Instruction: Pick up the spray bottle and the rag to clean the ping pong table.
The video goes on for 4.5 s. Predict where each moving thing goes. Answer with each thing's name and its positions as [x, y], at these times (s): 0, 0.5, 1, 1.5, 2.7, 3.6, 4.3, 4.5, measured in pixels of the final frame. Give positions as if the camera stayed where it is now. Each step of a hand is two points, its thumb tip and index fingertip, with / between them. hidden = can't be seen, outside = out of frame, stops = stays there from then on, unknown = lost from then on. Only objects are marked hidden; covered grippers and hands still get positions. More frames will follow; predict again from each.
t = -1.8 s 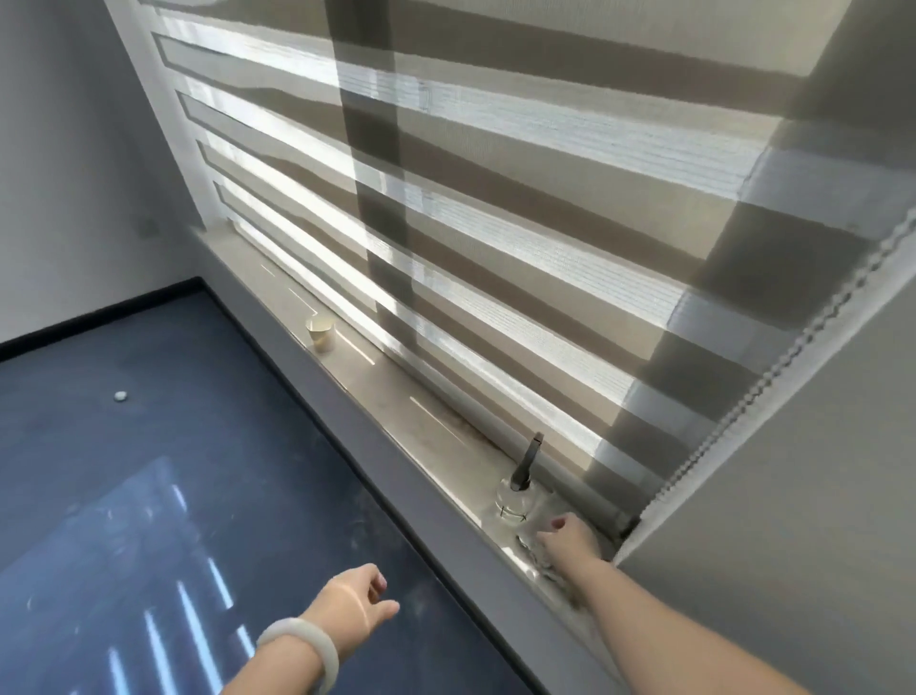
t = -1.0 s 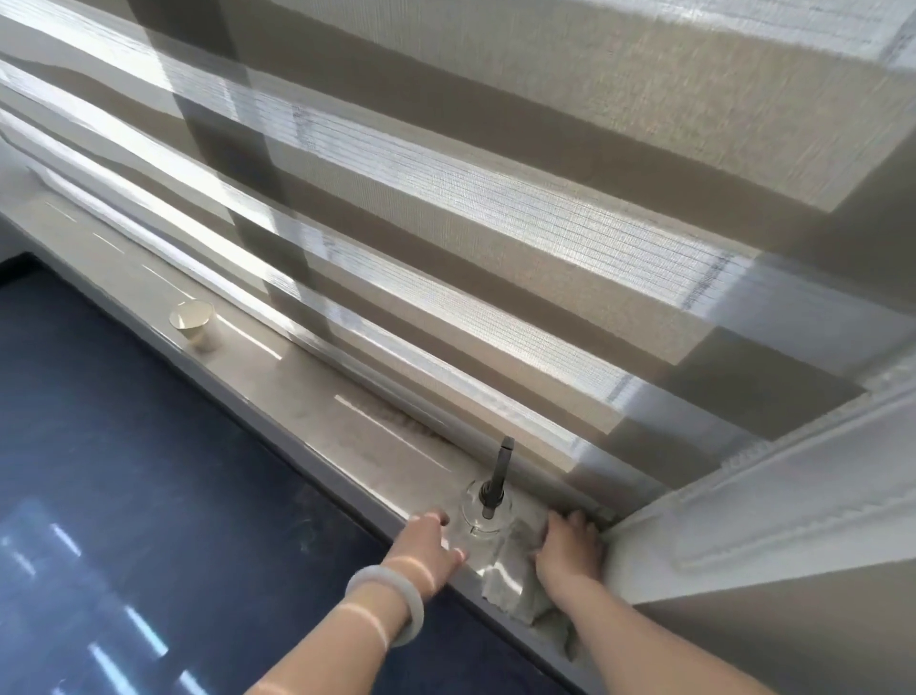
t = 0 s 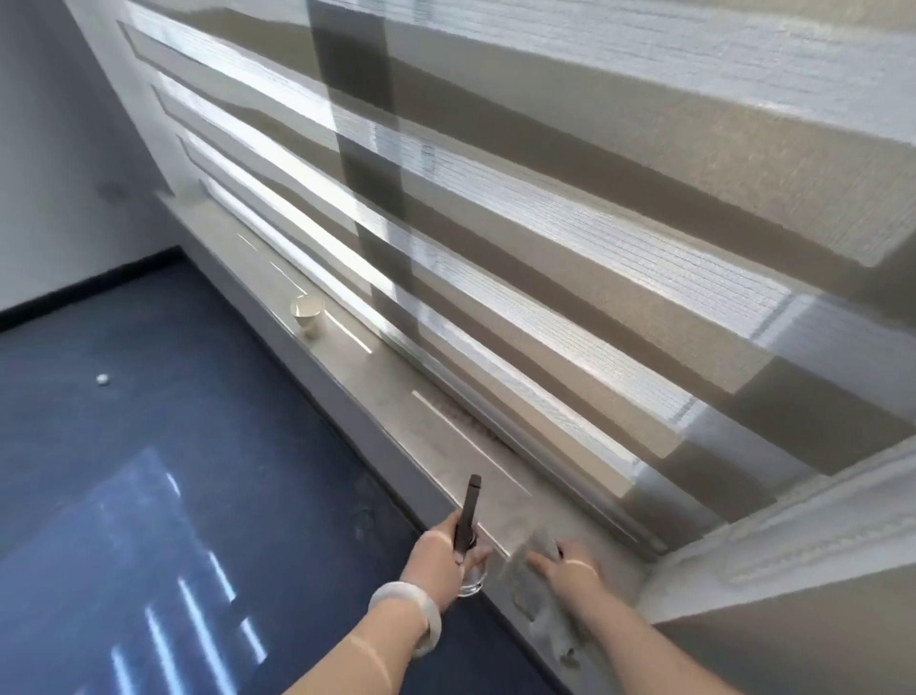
clear spray bottle with black trigger: [468, 549] outside hidden hidden hidden hidden hidden hidden
gray rag: [541, 595] [379, 648] outside hidden hidden hidden hidden hidden
left hand: [482, 550]/[481, 527] outside unknown
right hand: [528, 559]/[536, 566] [342, 636]/[351, 636] outside unknown

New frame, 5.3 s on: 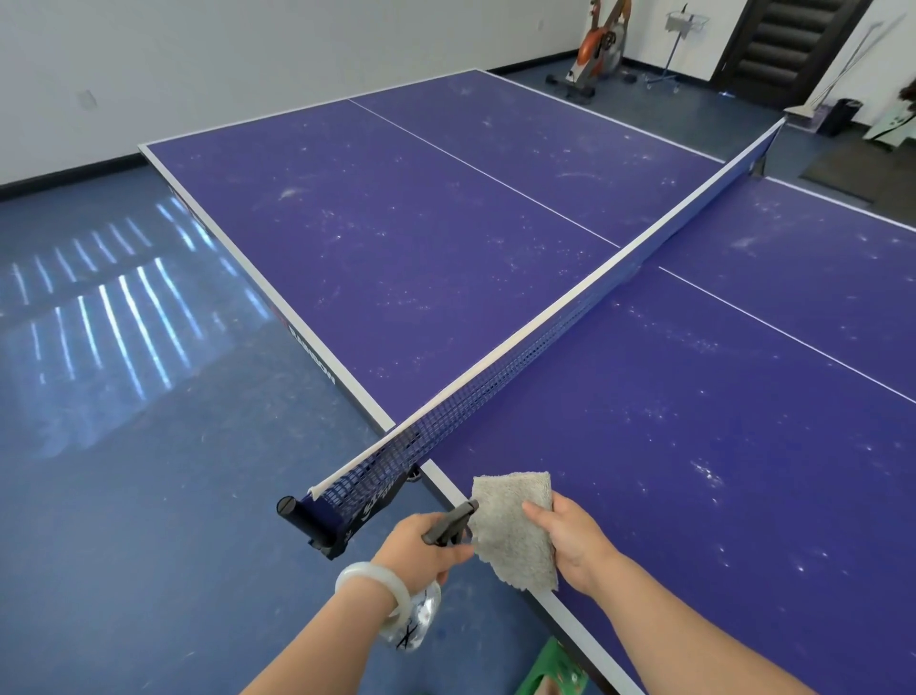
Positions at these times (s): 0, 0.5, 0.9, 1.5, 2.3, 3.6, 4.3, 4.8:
clear spray bottle with black trigger: [426, 589] [427, 586] [435, 611] [445, 589] [400, 589] [413, 558] [416, 564] [436, 518]
gray rag: [514, 529] [512, 531] [519, 527] [541, 522] [524, 498] [463, 457] [482, 454] [507, 481]
left hand: [471, 545]/[462, 545] [469, 547]/[458, 542] [488, 579]/[480, 566] [495, 552]/[486, 533] [438, 538]/[429, 528] [438, 507]/[430, 495] [445, 515]/[438, 504] [468, 466]/[458, 454]
right hand: [521, 502]/[511, 495] [521, 503]/[511, 495] [527, 501]/[519, 492] [555, 498]/[549, 490] [500, 510]/[501, 486] [434, 471]/[427, 437] [466, 471]/[447, 436] [479, 507]/[469, 474]

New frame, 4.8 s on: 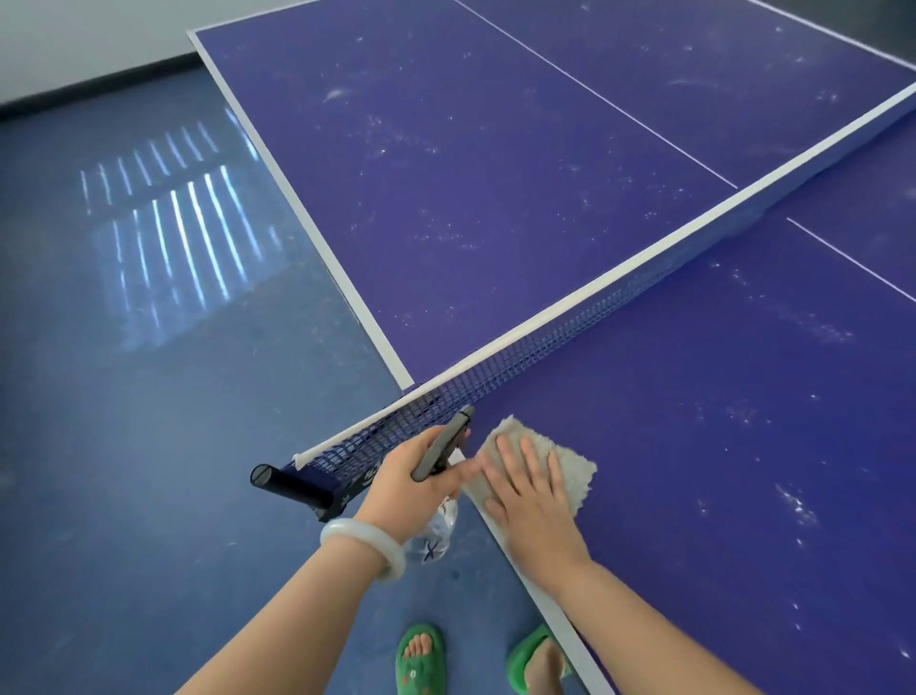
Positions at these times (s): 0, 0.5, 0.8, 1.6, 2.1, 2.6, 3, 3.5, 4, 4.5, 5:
clear spray bottle with black trigger: [437, 509] [507, 421] [505, 417] [491, 414] stops
gray rag: [532, 471] [602, 475] [604, 476] [633, 559] outside [775, 566] [699, 503] [692, 499] [690, 468] [805, 519] [739, 590]
left hand: [480, 459]/[472, 441] [546, 393]/[542, 366] [550, 400]/[539, 378] [537, 522]/[533, 485] [597, 518]/[565, 464] [597, 516]/[563, 466] [595, 517]/[562, 466] [601, 510]/[562, 468] [600, 507]/[559, 471] [591, 516]/[561, 468] [596, 518]/[563, 466]
right hand: [494, 497]/[489, 455] [560, 485]/[568, 439] [562, 488]/[570, 440] [595, 554]/[603, 519] outside/[735, 654] [727, 563]/[750, 519] [661, 508]/[672, 463] [653, 499]/[670, 456] [651, 462]/[676, 428] [760, 485]/[807, 468] [692, 575]/[716, 535]

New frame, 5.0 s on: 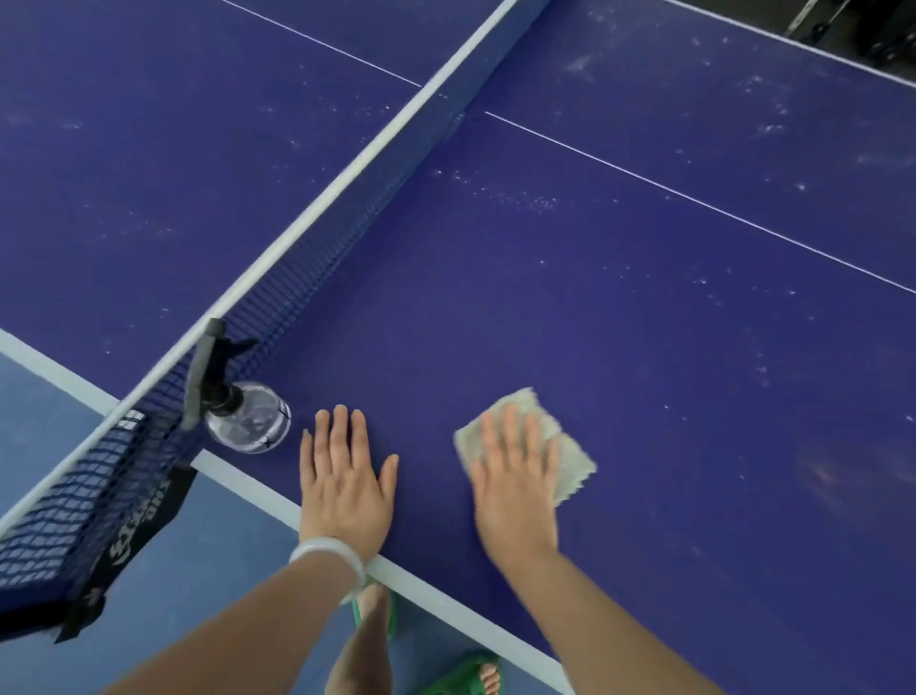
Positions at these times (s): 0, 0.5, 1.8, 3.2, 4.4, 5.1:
gray rag: [524, 450] [627, 502] [803, 484] [629, 523] outside outside
left hand: [390, 456]/[350, 422] [516, 418]/[474, 376] [517, 424]/[471, 382] [517, 426]/[472, 383] [702, 535]/[669, 482] [708, 541]/[659, 487]
right hand: [487, 459]/[497, 414] [592, 507]/[598, 458] [767, 455]/[797, 433] [604, 509]/[622, 471] outside outside

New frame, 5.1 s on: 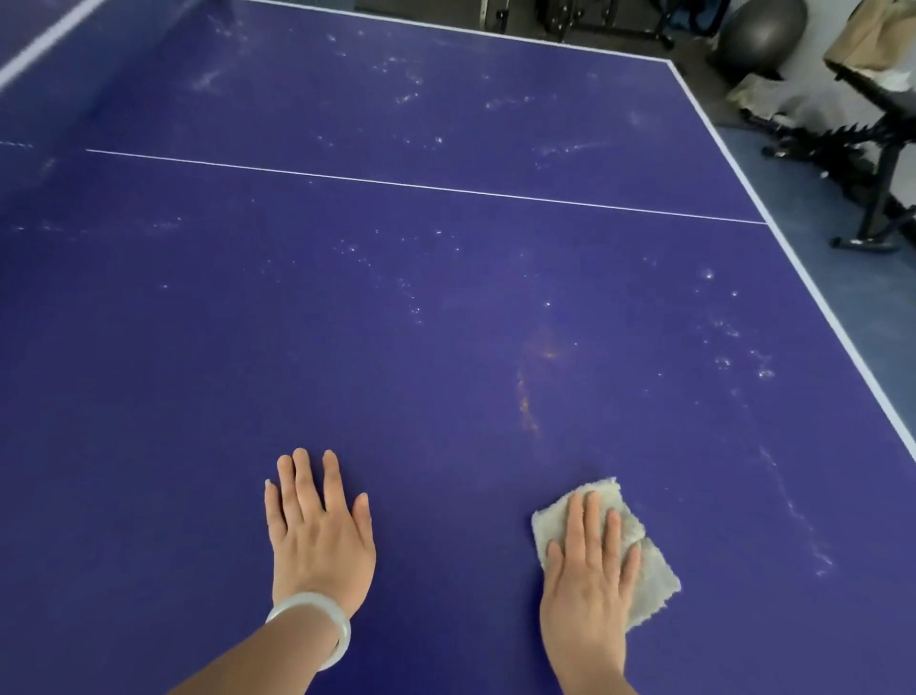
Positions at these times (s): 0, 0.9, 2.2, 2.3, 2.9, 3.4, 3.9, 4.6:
gray rag: [604, 555] [548, 440] [663, 569] [588, 569] [569, 604] [606, 604] [622, 614] [796, 569]
left hand: [357, 499]/[319, 466] [356, 499]/[320, 459] [356, 500]/[318, 461] [356, 501]/[318, 462] [355, 500]/[318, 460] [356, 500]/[320, 460] [505, 496]/[468, 449] [505, 497]/[466, 455]
right hand: [557, 548]/[573, 505] [524, 445]/[532, 402] [619, 551]/[645, 511] [552, 571]/[564, 521] [539, 631]/[528, 569] [578, 624]/[568, 561] [593, 638]/[580, 574] [753, 549]/[772, 514]

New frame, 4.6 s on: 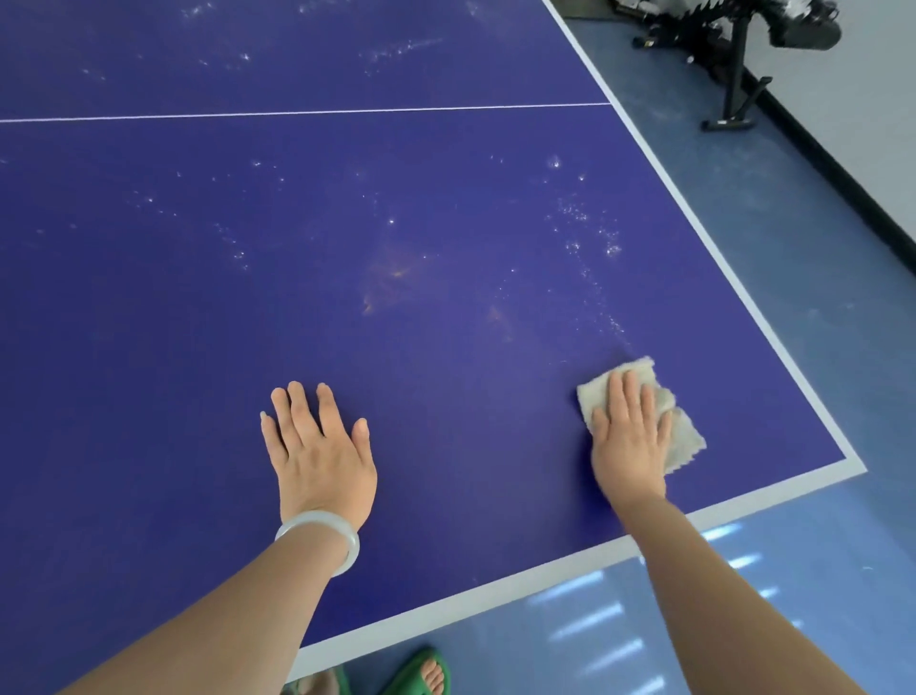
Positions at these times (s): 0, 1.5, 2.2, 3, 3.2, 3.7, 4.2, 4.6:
gray rag: [640, 417] [671, 442] [754, 340] [703, 354] [713, 343] [636, 380] [640, 369] [634, 322]
left hand: [357, 423]/[315, 393] [530, 408]/[492, 374] [534, 397]/[489, 377] [540, 395]/[491, 380] [538, 395]/[489, 381] [542, 385]/[490, 380] [536, 396]/[491, 381] [537, 397]/[499, 379]
right hand: [604, 410]/[619, 375] [648, 459]/[628, 421] [728, 348]/[724, 317] [683, 373]/[669, 334] [696, 367]/[679, 331] [622, 405]/[597, 373] [618, 390]/[601, 356] [603, 327]/[600, 299]

